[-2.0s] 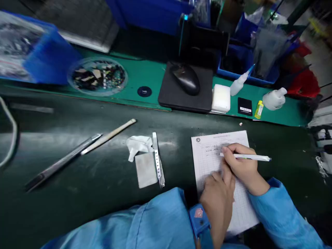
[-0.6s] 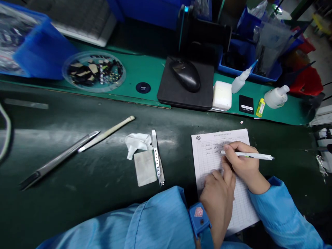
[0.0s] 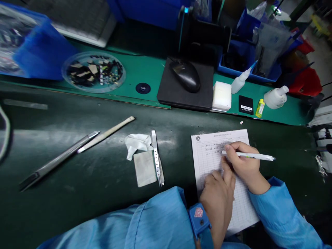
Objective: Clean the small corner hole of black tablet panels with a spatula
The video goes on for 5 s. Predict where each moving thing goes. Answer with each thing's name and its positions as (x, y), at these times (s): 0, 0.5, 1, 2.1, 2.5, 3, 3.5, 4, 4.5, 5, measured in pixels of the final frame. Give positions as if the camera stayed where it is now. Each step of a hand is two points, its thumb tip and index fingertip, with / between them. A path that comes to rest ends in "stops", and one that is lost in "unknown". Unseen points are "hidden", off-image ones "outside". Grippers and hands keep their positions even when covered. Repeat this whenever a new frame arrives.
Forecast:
white pen: (249, 156) (249, 155) (249, 155) (249, 155) (265, 153) (273, 153) (267, 153) (267, 153) (274, 153) (320, 209)
printed paper form: (227, 180) (227, 180) (227, 180) (227, 180) (227, 180) (227, 180) (227, 180) (227, 180) (227, 180) (261, 185)
left hand: (228, 194)/(231, 170) (230, 197)/(228, 170) (230, 196)/(228, 169) (228, 196)/(229, 168) (227, 196)/(229, 166) (224, 196)/(228, 166) (224, 196)/(228, 166) (224, 196)/(228, 166) (221, 199)/(225, 178) (251, 204)/(252, 176)
right hand: (226, 145)/(227, 154) (226, 146)/(227, 154) (226, 146)/(227, 155) (226, 146)/(227, 154) (251, 140)/(246, 149) (254, 140)/(250, 149) (246, 142)/(245, 150) (247, 141)/(246, 150) (261, 140)/(250, 145) (303, 192)/(292, 177)

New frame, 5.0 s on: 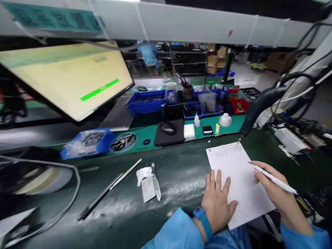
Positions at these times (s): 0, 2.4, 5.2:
white pen: (272, 178) hidden (269, 158)
printed paper form: (239, 181) (263, 159) (263, 159)
crumpled white wipe: (144, 174) hidden (224, 154)
gray square pad: (148, 189) hidden (235, 165)
left hand: (238, 203)/(230, 177) outside/(203, 223) outside/(150, 240)

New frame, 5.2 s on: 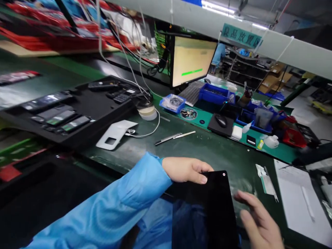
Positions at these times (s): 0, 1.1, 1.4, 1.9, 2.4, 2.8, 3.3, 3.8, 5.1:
black tablet panel: (205, 216) (203, 231) (204, 229) (205, 228) (204, 227) (203, 226) (204, 221) (223, 187) (222, 185)
left hand: (211, 184)/(214, 183) (211, 199)/(214, 200) (210, 196)/(215, 198) (209, 195)/(214, 197) (207, 194)/(214, 196) (205, 196)/(213, 196) (203, 191)/(212, 194) (205, 171)/(206, 159) (221, 160)/(224, 161)

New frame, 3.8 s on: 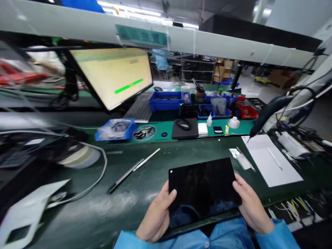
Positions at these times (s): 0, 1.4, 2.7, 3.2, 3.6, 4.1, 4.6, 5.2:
metal utility knife: (126, 176) (126, 176) (126, 176) (123, 175) (132, 156) (258, 160) (252, 155) (244, 148)
black tablet panel: (203, 192) (203, 189) (208, 181) (207, 181) (205, 181) (204, 182) (202, 186) (203, 186)
left hand: (177, 189)/(177, 173) (194, 164)/(199, 163) (197, 167)/(200, 161) unknown
right hand: (235, 181)/(229, 170) (170, 165)/(163, 162) (219, 151)/(218, 147) (127, 171)/(122, 173) (137, 157)/(136, 158) (250, 159)/(253, 159) (256, 154)/(256, 153) (251, 158)/(253, 156)

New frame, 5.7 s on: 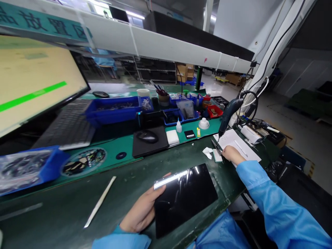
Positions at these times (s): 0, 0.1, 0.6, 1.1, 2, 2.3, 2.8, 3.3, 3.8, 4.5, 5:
flat silver tweezer-like tool: hidden hidden (226, 158) (168, 161) (174, 174) (172, 175) (172, 179) (172, 183) (171, 181) (175, 167) (175, 170)
black tablet panel: (185, 198) (185, 198) (183, 194) (173, 197) (171, 193) (173, 195) (173, 194) (173, 195) (174, 196) (173, 191) (170, 193)
left hand: (169, 185)/(167, 173) (169, 184)/(168, 174) (169, 184)/(171, 173) (167, 182)/(170, 171) (165, 181)/(169, 172) (167, 182)/(169, 172) (168, 181)/(169, 170) (167, 182)/(169, 170) (168, 181)/(169, 170) (163, 181)/(164, 180) (162, 180)/(166, 182)
right hand: (220, 152)/(223, 150) (220, 152)/(223, 150) (222, 150)/(223, 150) (164, 160)/(169, 154) (171, 180)/(168, 175) (172, 180)/(163, 177) (170, 182)/(164, 181) (174, 184)/(162, 186) (172, 182)/(163, 183) (169, 168)/(173, 165) (165, 177)/(165, 177)

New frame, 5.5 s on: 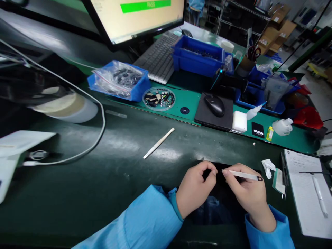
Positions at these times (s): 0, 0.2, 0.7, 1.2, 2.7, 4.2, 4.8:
flat silver tweezer-like tool: (243, 175) (239, 174) (237, 174) (238, 177) (235, 193) (235, 189) (234, 188)
black tablet panel: (222, 198) (222, 198) (222, 198) (222, 198) (228, 206) (227, 203) (225, 204)
left hand: (214, 172)/(216, 176) (215, 172)/(217, 174) (216, 174)/(218, 176) (215, 175)/(215, 178) (224, 181)/(229, 171) (223, 184)/(230, 172) (222, 184)/(230, 173)
right hand: (225, 171)/(224, 176) (222, 171)/(221, 176) (221, 172)/(220, 176) (222, 173)/(222, 177) (225, 183)/(218, 180) (222, 180)/(217, 176) (220, 179)/(216, 174)

